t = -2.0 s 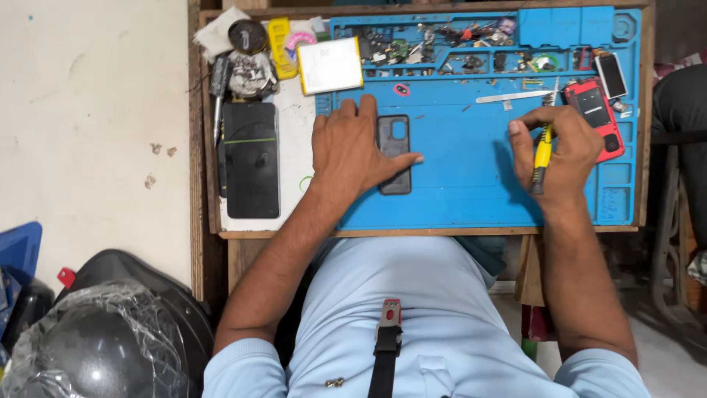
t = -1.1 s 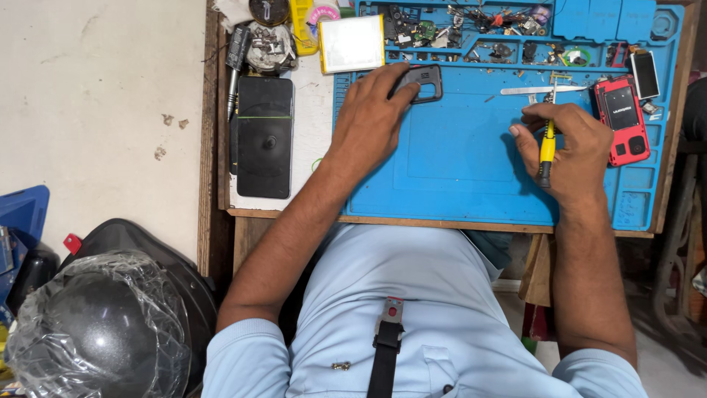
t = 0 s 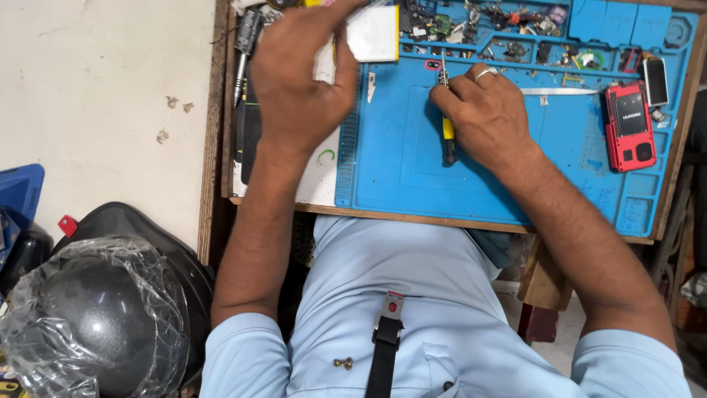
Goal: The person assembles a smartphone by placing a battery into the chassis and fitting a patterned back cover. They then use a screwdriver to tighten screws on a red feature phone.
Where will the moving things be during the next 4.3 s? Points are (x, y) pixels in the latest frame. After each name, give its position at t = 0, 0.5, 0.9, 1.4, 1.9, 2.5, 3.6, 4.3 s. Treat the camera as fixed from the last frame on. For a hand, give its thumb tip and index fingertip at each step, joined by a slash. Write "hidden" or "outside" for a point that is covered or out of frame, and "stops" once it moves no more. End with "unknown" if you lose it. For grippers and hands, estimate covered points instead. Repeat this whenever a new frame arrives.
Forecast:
dark grey phone back cover: (399, 82) (381, 106) (368, 124) (356, 147) (344, 169) (344, 169) (344, 152) (347, 154)
white battery with yellow edges: (370, 33) (370, 33) (344, 53) (392, 8) (337, 96) (312, 123) (313, 96) (308, 116)
yellow and black screwdriver: (447, 119) (497, 84) (374, 58) (435, 15) (378, 96) (368, 120) (343, 218) (367, 213)
left hand: (338, 38)/(346, 4) (296, 102)/(299, 79) (384, 151)/(386, 122) (379, 153)/(376, 128) (327, 33)/(326, 2) (329, 45)/(318, 1) (324, 115)/(308, 70) (319, 123)/(305, 75)
right hand: (448, 106)/(442, 97) (483, 84)/(495, 63) (357, 86)/(360, 37) (392, 35)/(411, 5) (339, 118)/(372, 94) (341, 118)/(346, 103) (336, 215)/(326, 201) (347, 208)/(348, 192)

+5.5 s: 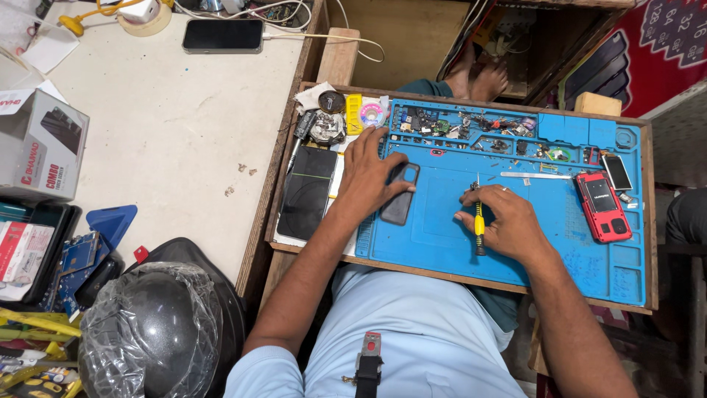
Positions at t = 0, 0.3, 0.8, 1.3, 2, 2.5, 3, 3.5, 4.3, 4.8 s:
dark grey phone back cover: (400, 193) (404, 183) (398, 178) (407, 183) (393, 171) stops
yellow and black screwdriver: (479, 220) (479, 219) (479, 220) (593, 224) (615, 250) (514, 237) (565, 223) (571, 203) (544, 207) (531, 206)
red feature phone: (603, 206) (603, 206) (603, 206) (605, 202) (568, 221) (474, 218) (465, 221) stops
left hand: (413, 191)/(404, 163) (414, 179)/(402, 150) (404, 169)/(400, 148) (416, 178)/(415, 156) (441, 214)/(445, 185) (455, 241)/(467, 201) (453, 247)/(463, 206) (456, 242)/(467, 204) (452, 247)/(464, 209) (449, 248)/(462, 211)
right hand: (457, 220)/(465, 202) (457, 217)/(466, 199) (459, 218)/(467, 200) (558, 209)/(588, 200) (567, 242)/(605, 229) (488, 239)/(506, 219) (539, 209)/(531, 194) (537, 206)/(631, 196) (525, 211)/(567, 197) (524, 216)/(560, 202)

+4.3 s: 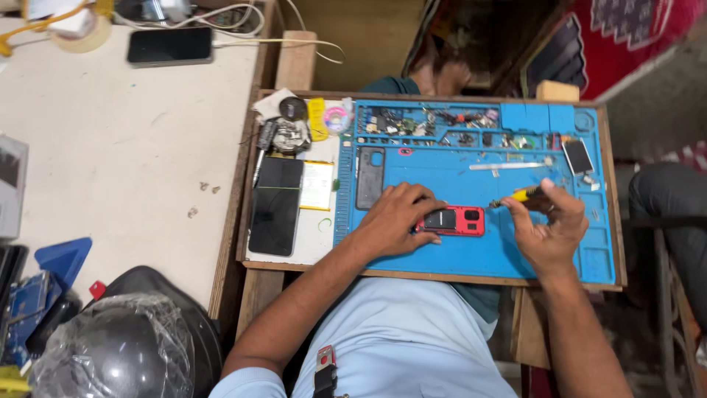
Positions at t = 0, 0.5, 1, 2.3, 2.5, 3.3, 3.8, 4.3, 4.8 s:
yellow and black screwdriver: (519, 197) (507, 198) (511, 198) (506, 198) (506, 199) (508, 198) (503, 199) (505, 198) (508, 197)
right hand: (501, 203)/(540, 185) (501, 208)/(534, 191) (507, 203)/(542, 192) (495, 202)/(530, 194) (494, 204)/(529, 196) (504, 203)/(536, 192) stops

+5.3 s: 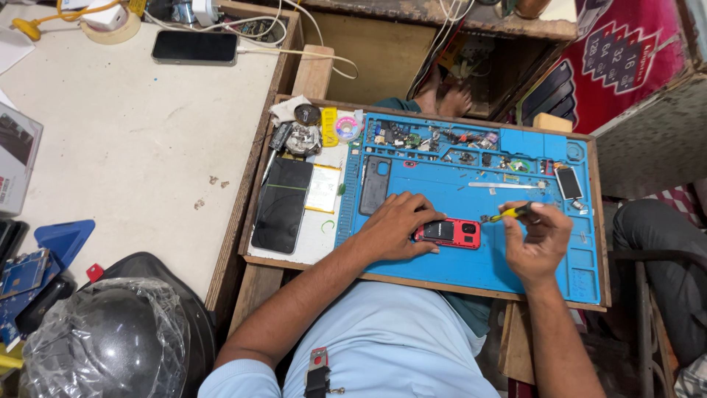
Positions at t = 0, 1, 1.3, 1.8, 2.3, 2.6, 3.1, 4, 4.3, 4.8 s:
yellow and black screwdriver: (508, 213) (506, 214) (504, 217) (512, 208) (552, 220) (542, 220) (528, 225) (511, 213) (504, 216) (500, 219)
right hand: (503, 218)/(534, 206) (499, 218)/(528, 206) (500, 216)/(527, 201) (504, 213)/(539, 202) (541, 220)/(594, 219) (534, 222)/(583, 218) (519, 229)/(564, 222) (504, 216)/(537, 205) (495, 222)/(529, 209) (501, 222)/(528, 212)

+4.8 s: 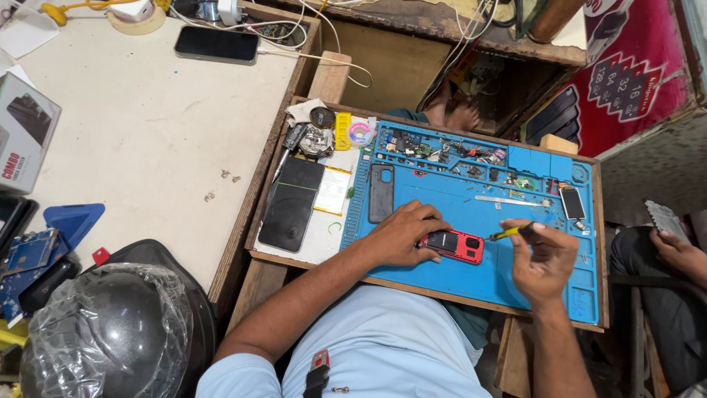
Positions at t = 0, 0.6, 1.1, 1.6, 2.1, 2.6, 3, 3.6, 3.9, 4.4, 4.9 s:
yellow and black screwdriver: (510, 231) (516, 233) (511, 231) (520, 233) (524, 230) (536, 234) (530, 239) (540, 245) (532, 241) (531, 240) (543, 241)
left hand: (437, 264)/(451, 229) (437, 265)/(451, 229) (437, 264)/(450, 230) (440, 264)/(454, 230) (443, 260)/(457, 224) (444, 261)/(457, 224) (476, 243)/(476, 234) (411, 201)/(410, 194) (383, 182)/(382, 176) (378, 180)/(383, 178) (384, 171)/(388, 164)
right hand: (511, 234)/(539, 225) (510, 237)/(545, 225) (510, 236)/(541, 225) (515, 237)/(549, 227) (519, 235)/(553, 227) (529, 240)/(569, 235) (528, 243)/(574, 241) (541, 244)/(582, 245) (532, 241)/(571, 239) (530, 241)/(569, 237) (541, 241)/(582, 238)

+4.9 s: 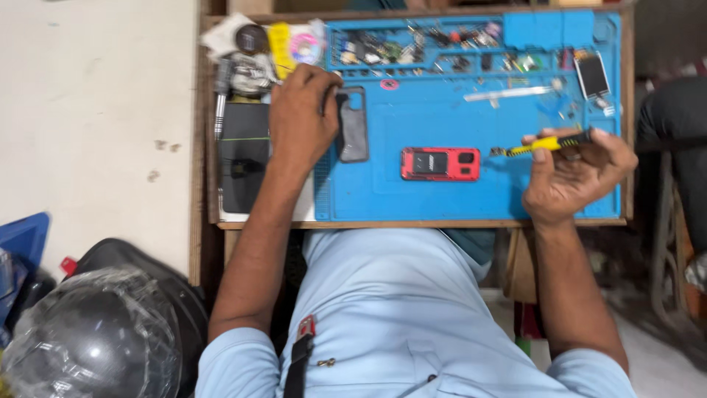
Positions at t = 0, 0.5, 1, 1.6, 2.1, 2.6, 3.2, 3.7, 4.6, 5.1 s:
yellow and black screwdriver: (541, 145) (518, 155) (502, 165) (563, 163) (607, 135) (588, 134) (491, 136) (489, 119) (483, 131) (482, 132)
red feature phone: (440, 164) (439, 158) (446, 158) (443, 155) (445, 149) (441, 154) stops
left hand: (338, 95)/(341, 84) (449, 182)/(451, 140) (448, 185)/(448, 144) (444, 182)/(449, 137) (455, 174)/(453, 123) (449, 179)/(454, 122) (447, 184)/(455, 124) (446, 190)/(452, 128) (447, 189)/(444, 142) (449, 191)/(442, 143)
right hand: (539, 145)/(589, 134) (514, 158)/(558, 145) (496, 169)/(528, 153) (551, 159)/(621, 162) (597, 133)/(673, 129) (571, 133)/(650, 131) (478, 143)/(523, 128) (477, 128)/(520, 97) (471, 137)/(505, 120) (474, 139)/(507, 120)

